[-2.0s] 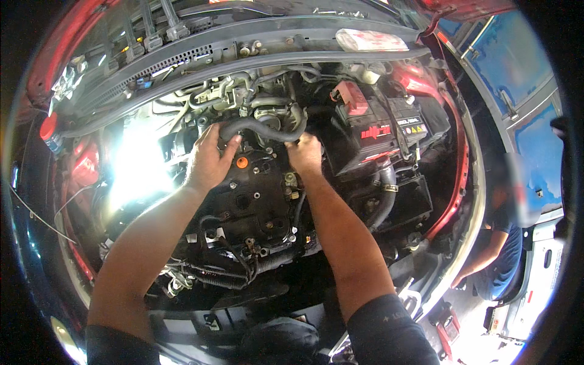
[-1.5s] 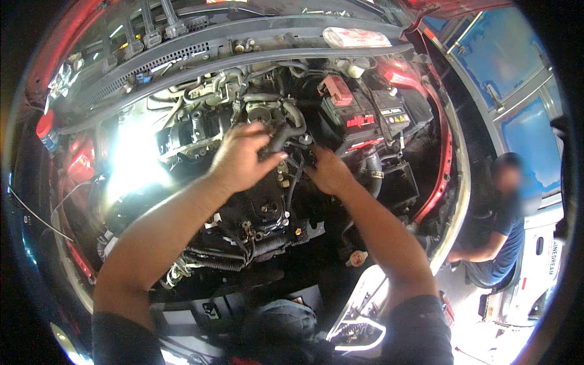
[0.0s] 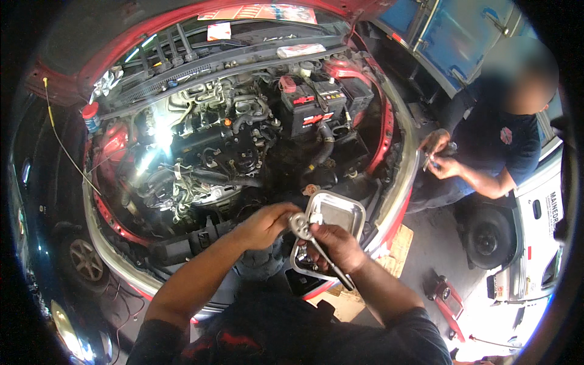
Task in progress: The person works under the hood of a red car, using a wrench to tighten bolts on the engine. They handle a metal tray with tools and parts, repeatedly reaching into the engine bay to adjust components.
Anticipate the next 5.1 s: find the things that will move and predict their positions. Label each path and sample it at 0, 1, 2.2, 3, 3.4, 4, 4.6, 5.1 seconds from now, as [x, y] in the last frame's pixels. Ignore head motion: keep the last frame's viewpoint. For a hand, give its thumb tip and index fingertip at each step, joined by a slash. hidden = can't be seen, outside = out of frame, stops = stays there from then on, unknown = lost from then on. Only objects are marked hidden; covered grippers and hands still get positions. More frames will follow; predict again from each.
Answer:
chrome ratchet wrench: [320, 249] hidden hidden hidden hidden [258, 120] [287, 116] [333, 225]
socket extension bar: [293, 190] [237, 92] hidden hidden [247, 105] hidden hidden hidden
left hand: [291, 216]/[297, 215] [224, 96]/[214, 112] [218, 103]/[213, 103] [248, 120]/[248, 116] [243, 119]/[241, 118] [251, 111]/[248, 109] [250, 99]/[240, 92] [250, 103]/[248, 102]
right hand: [316, 223]/[303, 242] [245, 79]/[244, 82] [239, 102]/[239, 101] [247, 96]/[244, 95] [251, 95]/[250, 92] [244, 91]/[243, 99] [278, 93]/[278, 102] [331, 229]/[336, 217]

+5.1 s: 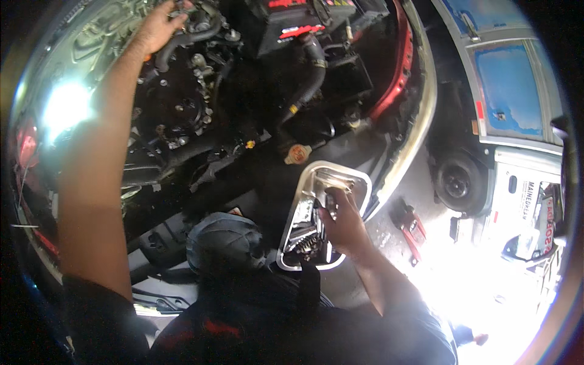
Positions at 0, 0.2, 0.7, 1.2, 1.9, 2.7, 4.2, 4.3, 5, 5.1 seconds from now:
chrome ratchet wrench: [330, 208] [327, 220] stops
socket extension bar: hidden [181, 19] [184, 17] [187, 16] [182, 12] hidden [162, 13] [155, 10] [155, 23] [143, 16]
left hand: [188, 13]/[185, 10] [186, 12]/[176, 12] [189, 21]/[183, 22] [191, 17]/[186, 20] [192, 22]/[185, 14] [184, 15]/[182, 7] outside/[151, 1] outside [158, 37]/[149, 37] [154, 26]/[144, 29]
right hand: [325, 210]/[332, 189] [318, 179]/[322, 155] [170, 3]/outside outside outside [184, 7]/[188, 6] [193, 44]/[198, 39] [193, 45]/[199, 39] [236, 12]/[233, 19] [237, 14]/[231, 18]

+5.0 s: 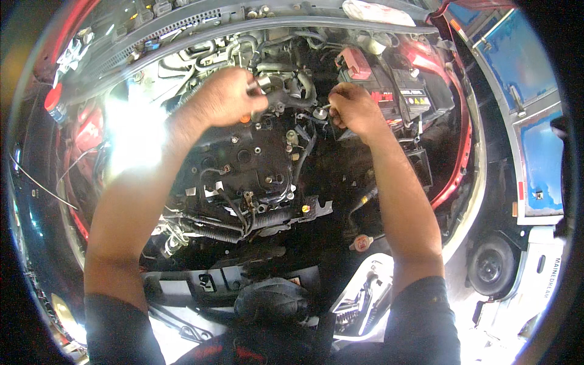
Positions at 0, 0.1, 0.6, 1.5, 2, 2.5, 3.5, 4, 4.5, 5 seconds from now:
socket extension bar: [257, 85] [246, 73] [265, 96] [230, 53] [230, 87] [223, 94] [228, 93] [228, 92] [232, 99] [318, 102]
curved black rubber hose: [287, 100] [287, 100] [295, 105] [271, 79] [268, 98] [266, 101] [269, 100] stops
left hand: [260, 102]/[249, 97] [257, 89]/[245, 86] [269, 111]/[252, 103] [236, 56]/[235, 46] [234, 91]/[233, 77] [226, 97]/[225, 86] [232, 95]/[228, 83] [236, 94]/[233, 78] [244, 102]/[240, 87] [333, 123]/[331, 95]
right hand: [331, 96]/[326, 100] [333, 99]/[325, 101] [323, 102]/[323, 99] [290, 96]/[296, 101] [288, 104]/[293, 104] [295, 102]/[299, 100] [284, 108]/[289, 101] [284, 110]/[288, 103] [299, 123]/[296, 111] [336, 161]/[352, 104]

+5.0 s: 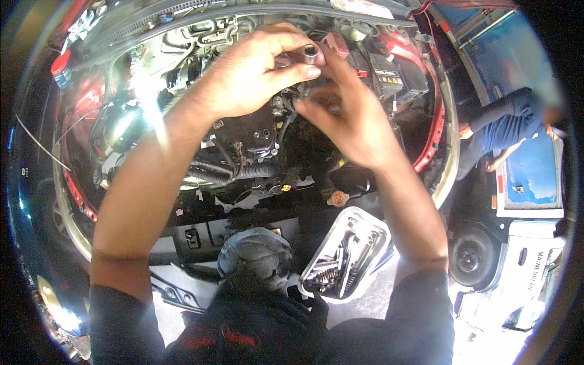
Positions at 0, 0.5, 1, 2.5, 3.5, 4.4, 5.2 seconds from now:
socket extension bar: [301, 56] [278, 52] [278, 52] [273, 60] [273, 62] [275, 62] [277, 65]
left hand: [311, 68]/[311, 53] [226, 108]/[213, 76] [228, 108]/[220, 75] stops
right hand: [313, 100]/[326, 61] [274, 37]/[283, 34] [282, 40]/[284, 33] [262, 47]/[284, 45] [263, 46]/[284, 45] [274, 47]/[280, 41] [282, 57]/[286, 54]

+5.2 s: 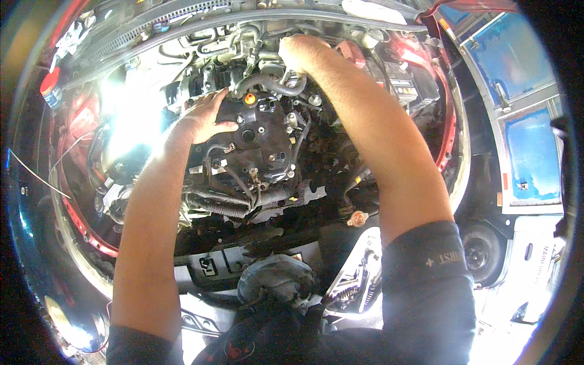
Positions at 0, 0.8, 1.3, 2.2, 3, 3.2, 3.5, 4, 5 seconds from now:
chrome ratchet wrench: [367, 279] [367, 279] [367, 279] [367, 279] [368, 269] [378, 282] [390, 280] [416, 273] [309, 56]
socket extension bar: [287, 76] [282, 75] [281, 75] [277, 58] [277, 63] [278, 65] [281, 68] stops
left hand: [235, 126]/[224, 89] [235, 127]/[224, 89] [234, 128]/[224, 90] [283, 66]/[274, 45] [284, 54]/[281, 44] [306, 60]/[309, 45] [312, 79]/[305, 71] [312, 83]/[306, 75] [292, 70]/[285, 67]
right hand: [292, 68]/[296, 64] [288, 65]/[291, 62] [284, 64]/[285, 58] [378, 264]/[380, 254] [361, 284]/[369, 276] [370, 286]/[371, 287] [385, 288]/[380, 283] [398, 261]/[388, 253] [285, 52]/[281, 51]

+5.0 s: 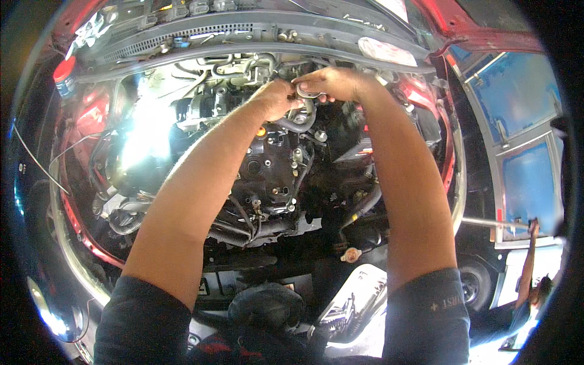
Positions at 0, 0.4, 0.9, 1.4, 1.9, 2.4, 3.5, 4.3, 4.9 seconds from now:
chrome ratchet wrench: [321, 93] [294, 132] [317, 95] [320, 133] [329, 115] [321, 107] [312, 115] [306, 112] [365, 342]
socket extension bar: [297, 102] hidden hidden hidden hidden hidden hidden hidden [339, 317]
left hand: [302, 105]/[296, 100] [287, 104]/[283, 99] [297, 103]/[292, 99] [294, 108]/[287, 103] [306, 83]/[315, 82] [305, 58]/[305, 79] [324, 68]/[313, 85] [324, 69]/[311, 84] [329, 328]/[334, 310]
right hand: [299, 87]/[294, 84] [285, 84]/[287, 101] [300, 79]/[302, 87] [316, 115]/[303, 84] [322, 116]/[324, 127] [311, 116]/[317, 111] [313, 117]/[309, 128] [306, 117]/[305, 129] [377, 332]/[354, 343]

